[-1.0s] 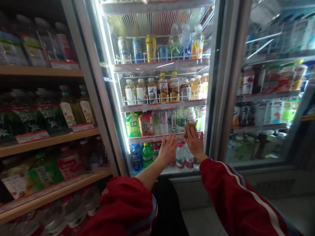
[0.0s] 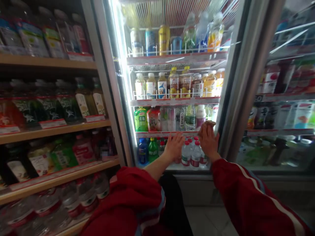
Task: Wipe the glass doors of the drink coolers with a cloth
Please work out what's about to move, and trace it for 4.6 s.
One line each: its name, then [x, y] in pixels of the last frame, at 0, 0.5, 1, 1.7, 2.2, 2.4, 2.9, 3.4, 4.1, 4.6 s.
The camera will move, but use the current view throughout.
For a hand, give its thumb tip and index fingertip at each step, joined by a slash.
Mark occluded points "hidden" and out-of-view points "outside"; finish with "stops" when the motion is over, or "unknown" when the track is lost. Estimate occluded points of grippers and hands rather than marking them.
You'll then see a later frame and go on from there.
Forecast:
small beige cloth: [208, 127] [193, 126] [171, 126] [149, 134] [138, 136] [135, 132] [132, 135] [136, 134] [150, 131] [156, 131]
left hand: [179, 147]/[184, 138] [161, 145]/[164, 134] [147, 147]/[150, 135] [135, 150]/[137, 138] [126, 150]/[128, 139] [125, 151]/[126, 140] [123, 152]/[125, 141] [126, 152]/[129, 140] [137, 151]/[139, 139] [145, 146]/[148, 134]
right hand: [199, 135]/[202, 126] [186, 134]/[189, 125] [169, 137]/[166, 128] [150, 144]/[144, 136] [140, 147]/[134, 139] [138, 143]/[131, 135] [135, 146]/[128, 137] [140, 145]/[133, 137] [152, 143]/[145, 134] [158, 142]/[152, 132]

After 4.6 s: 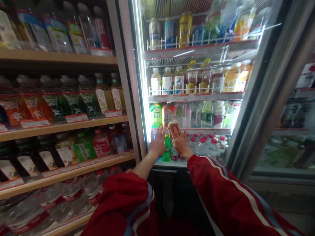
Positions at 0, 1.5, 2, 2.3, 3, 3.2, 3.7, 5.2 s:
small beige cloth: [173, 127] [191, 128] [199, 126] [202, 133] [212, 130] [215, 136] [222, 137] [233, 126]
left hand: [162, 141]/[165, 130] [177, 141]/[180, 130] [184, 142]/[186, 131] [189, 142]/[190, 132] [198, 145]/[200, 133] [200, 147]/[203, 136] [205, 149]/[209, 138] [200, 146]/[203, 134]
right hand: [174, 138]/[169, 128] [191, 138]/[187, 129] [197, 138]/[194, 128] [202, 143]/[198, 133] [210, 140]/[207, 131] [213, 144]/[211, 134] [220, 145]/[218, 135] [223, 134]/[228, 125]

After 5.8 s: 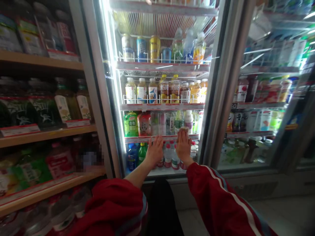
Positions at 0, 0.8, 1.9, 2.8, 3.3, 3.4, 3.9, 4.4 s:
small beige cloth: [183, 132] [166, 132] [138, 132] [121, 132] [131, 128] [137, 120] [150, 122] [162, 123]
left hand: [161, 150]/[163, 139] [147, 148]/[148, 136] [124, 150]/[125, 137] [116, 151]/[117, 139] [124, 148]/[125, 136] [126, 148]/[127, 135] [136, 146]/[137, 134] [144, 145]/[145, 133]
right hand: [179, 141]/[179, 132] [163, 142]/[161, 132] [139, 144]/[133, 134] [126, 141]/[117, 133] [134, 137]/[127, 129] [138, 133]/[131, 124] [150, 134]/[146, 125] [160, 133]/[158, 124]

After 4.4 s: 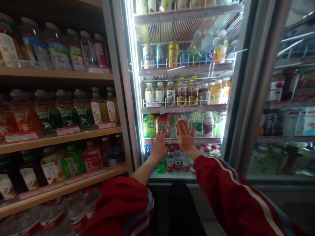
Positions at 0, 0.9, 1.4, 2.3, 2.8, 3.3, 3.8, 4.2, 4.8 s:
small beige cloth: [182, 125] [198, 127] [208, 127] [221, 125] [228, 120] [228, 119] [218, 121] [218, 118] [203, 121]
left hand: [164, 146]/[165, 135] [184, 144]/[186, 133] [187, 145]/[190, 133] [192, 142]/[195, 132] [201, 140]/[204, 128] [200, 136]/[206, 124] [198, 135]/[205, 124] [191, 134]/[196, 124] [182, 134]/[185, 123]
right hand: [179, 135]/[177, 126] [195, 136]/[193, 128] [203, 135]/[204, 126] [216, 133]/[218, 123] [221, 128]/[225, 119] [223, 127]/[224, 119] [214, 130]/[213, 121] [213, 127]/[213, 117] [200, 130]/[198, 121]

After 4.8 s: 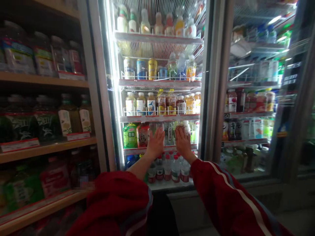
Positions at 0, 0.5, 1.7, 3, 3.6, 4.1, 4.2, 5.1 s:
small beige cloth: [180, 130] [170, 131] [149, 130] [125, 135] [119, 133] [126, 125] [129, 122] [144, 126]
left hand: [161, 143]/[164, 132] [157, 144]/[159, 133] [140, 146]/[141, 135] [120, 152]/[121, 140] [115, 153]/[117, 142] [119, 150]/[120, 138] [121, 149]/[121, 138] [136, 148]/[138, 136]
right hand: [178, 138]/[176, 130] [170, 140]/[167, 132] [151, 141]/[146, 132] [128, 146]/[121, 138] [123, 141]/[114, 134] [129, 134]/[122, 127] [131, 132]/[125, 125] [145, 133]/[141, 125]

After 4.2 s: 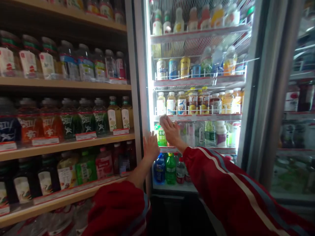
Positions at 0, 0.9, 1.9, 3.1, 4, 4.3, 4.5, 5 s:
small beige cloth: [164, 121] [178, 124] [199, 125] [207, 131] [219, 132] [223, 130] [223, 130] [229, 130]
left hand: [157, 146]/[156, 135] [170, 146]/[171, 134] [182, 146]/[183, 135] [193, 148]/[194, 138] [202, 148]/[204, 137] [203, 148]/[205, 137] [205, 148]/[207, 137] [216, 150]/[219, 138]
right hand: [166, 130]/[160, 122] [180, 132]/[175, 123] [197, 135]/[194, 125] [206, 139]/[203, 130] [216, 140]/[213, 131] [220, 140]/[218, 130] [220, 140]/[218, 131] [228, 139]/[224, 130]

